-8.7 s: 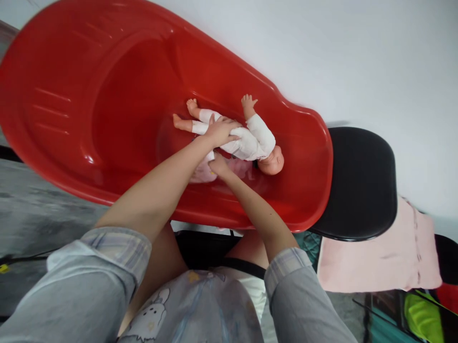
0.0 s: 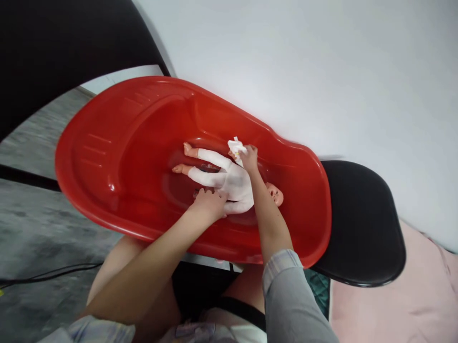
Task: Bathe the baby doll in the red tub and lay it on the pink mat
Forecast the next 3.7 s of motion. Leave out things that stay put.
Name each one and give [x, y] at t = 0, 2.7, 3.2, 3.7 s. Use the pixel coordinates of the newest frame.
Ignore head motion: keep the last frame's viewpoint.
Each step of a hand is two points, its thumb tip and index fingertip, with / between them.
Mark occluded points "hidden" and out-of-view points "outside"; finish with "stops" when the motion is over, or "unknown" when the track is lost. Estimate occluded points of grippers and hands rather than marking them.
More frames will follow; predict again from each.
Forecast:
small white washcloth: [237, 148] [259, 160] [258, 155] [255, 163]
left hand: [227, 213]/[229, 197] [238, 159]/[246, 163] [233, 152]/[244, 161] [242, 156]/[248, 161]
right hand: [240, 152]/[241, 148] [260, 163]/[263, 159] [263, 155]/[259, 156] [262, 162]/[269, 161]

